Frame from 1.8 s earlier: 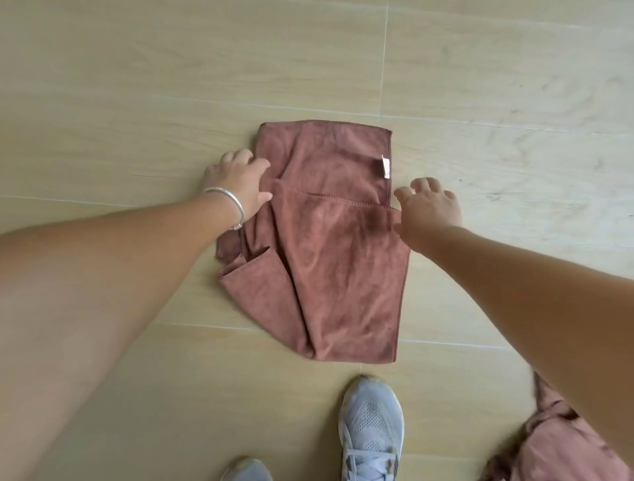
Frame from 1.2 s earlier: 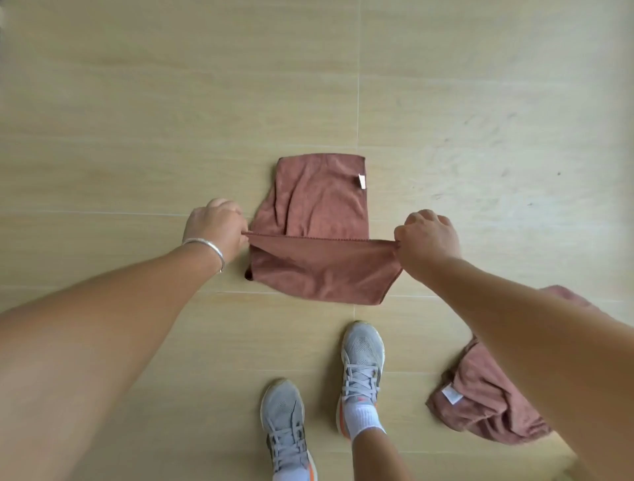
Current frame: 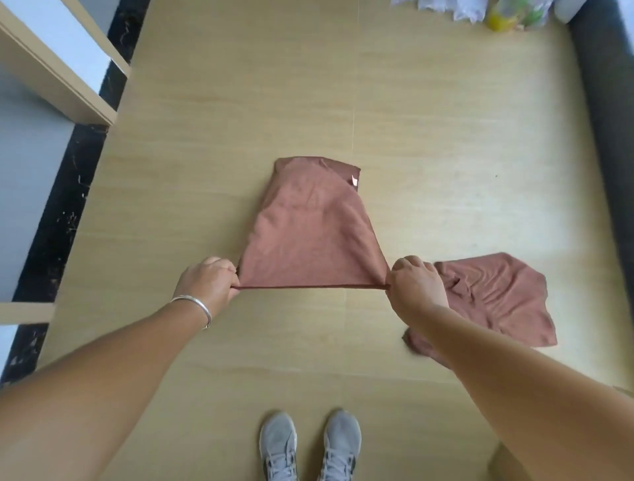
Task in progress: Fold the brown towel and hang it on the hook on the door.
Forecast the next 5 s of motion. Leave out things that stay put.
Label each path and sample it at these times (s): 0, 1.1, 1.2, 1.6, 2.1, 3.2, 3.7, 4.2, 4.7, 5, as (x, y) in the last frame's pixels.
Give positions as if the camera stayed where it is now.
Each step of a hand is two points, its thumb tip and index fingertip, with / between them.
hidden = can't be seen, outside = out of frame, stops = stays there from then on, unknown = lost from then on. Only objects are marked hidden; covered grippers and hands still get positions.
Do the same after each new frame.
brown towel: (313, 226) (317, 304) (317, 304) (317, 305) (316, 305) (320, 338) outside hidden hidden hidden
left hand: (240, 284)/(240, 282) (269, 261)/(266, 262) (273, 255)/(270, 255) (280, 264)/(282, 249) (279, 355)/(290, 330) (250, 306)/(252, 291) unknown
right hand: (395, 283)/(386, 283) (372, 267)/(375, 267) (370, 258)/(374, 257) (355, 272)/(353, 259) (346, 355)/(342, 331) (391, 330)/(385, 307) unknown

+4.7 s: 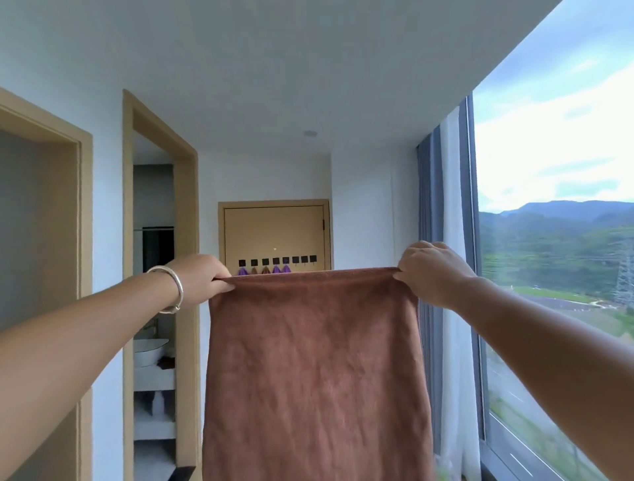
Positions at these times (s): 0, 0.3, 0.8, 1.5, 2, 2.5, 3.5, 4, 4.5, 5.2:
brown towel: (317, 382) (309, 381) (301, 366) (290, 329) (304, 309) (293, 301) (291, 287) (291, 284) (293, 279) (293, 275)
left hand: (233, 281)/(210, 295) (231, 285)/(209, 300) (239, 297)/(224, 308) (251, 288)/(242, 294) (271, 275)/(265, 280) (269, 274)/(264, 278) (273, 269)/(271, 273) (275, 267)/(277, 268) (282, 268)/(283, 269) (282, 265)/(287, 264)
right hand: (392, 269)/(399, 274) (386, 274)/(393, 282) (356, 284)/(364, 289) (329, 282)/(333, 285) (334, 270)/(337, 275) (318, 272)/(322, 275) (308, 266)/(310, 269) (308, 266)/(308, 270) (308, 266)/(306, 267) (303, 263)/(302, 263)

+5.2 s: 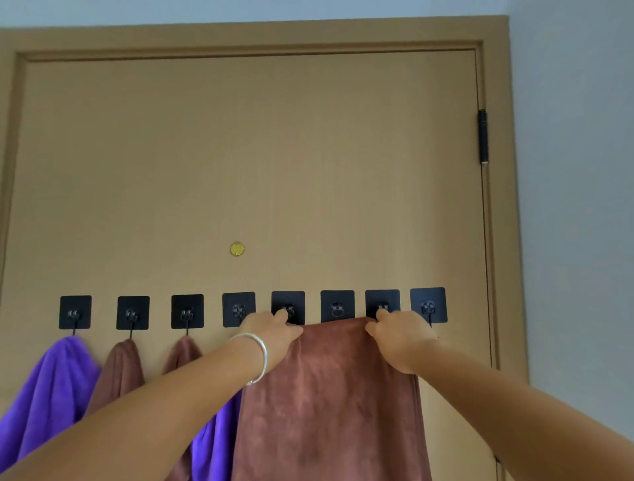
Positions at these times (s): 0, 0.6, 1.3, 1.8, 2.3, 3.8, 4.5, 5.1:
brown towel: (332, 407) (349, 417) (345, 441) (345, 441) hidden hidden hidden hidden
left hand: (270, 337)/(295, 326) (320, 405)/(316, 391) (374, 325)/(369, 289) (479, 339)/(472, 287) unknown
right hand: (384, 331)/(375, 328) (362, 380)/(356, 371) (417, 333)/(412, 325) (525, 347)/(532, 310) unknown

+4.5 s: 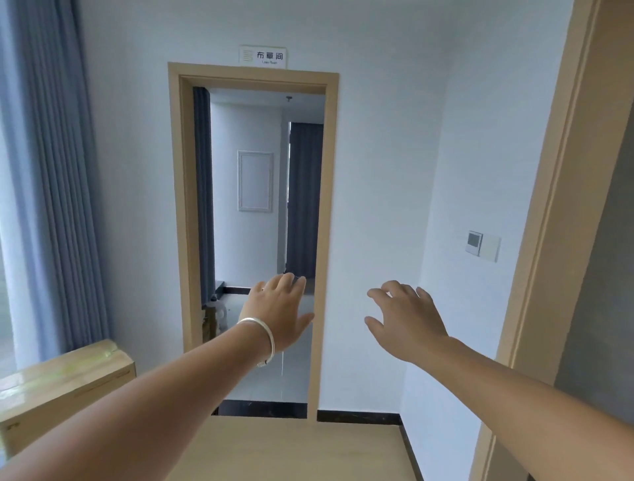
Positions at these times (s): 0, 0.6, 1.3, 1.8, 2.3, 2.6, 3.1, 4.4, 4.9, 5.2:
left hand: (314, 308)/(304, 273) (289, 264)/(284, 243) (218, 249)/(212, 237) (130, 287)/(117, 277) (65, 405)/(36, 412) outside outside outside outside outside
right hand: (367, 313)/(370, 291) (316, 264)/(316, 254) (234, 251)/(234, 243) (148, 281)/(142, 274) (97, 382)/(84, 384) (120, 454)/(108, 459) outside outside outside outside

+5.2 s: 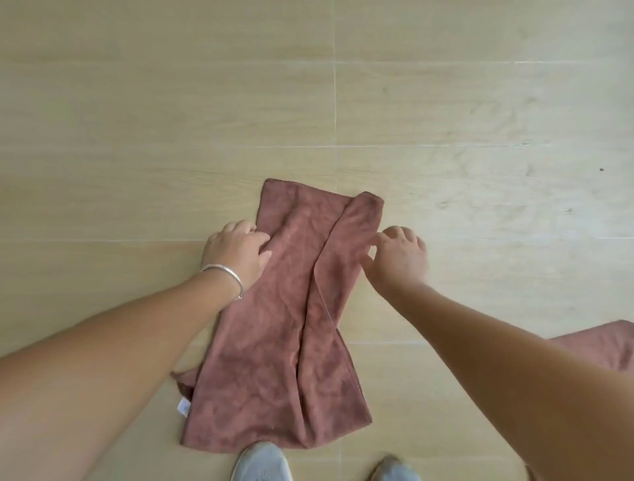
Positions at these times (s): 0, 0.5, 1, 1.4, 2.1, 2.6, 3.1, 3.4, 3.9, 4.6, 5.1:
brown towel: (287, 322) (296, 297) hidden hidden hidden outside (292, 474) (298, 438) (299, 372) (303, 349) (303, 355)
left hand: (269, 251)/(268, 238) (271, 197)/(266, 192) outside unknown
right hand: (364, 251)/(371, 241) (370, 205)/(369, 201) outside unknown

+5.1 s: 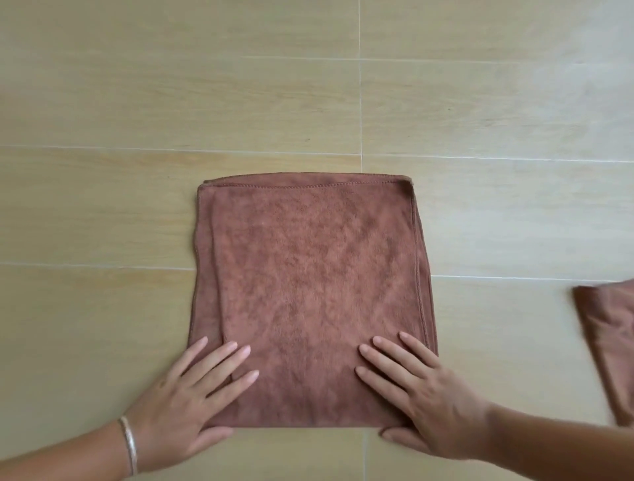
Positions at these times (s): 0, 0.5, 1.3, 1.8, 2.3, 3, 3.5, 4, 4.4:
brown towel: (313, 300) (310, 285) hidden hidden hidden hidden hidden hidden hidden
left hand: (230, 428)/(251, 367) (179, 426)/(197, 386) unknown
right hand: (383, 425)/(363, 362) (414, 417)/(409, 378) unknown

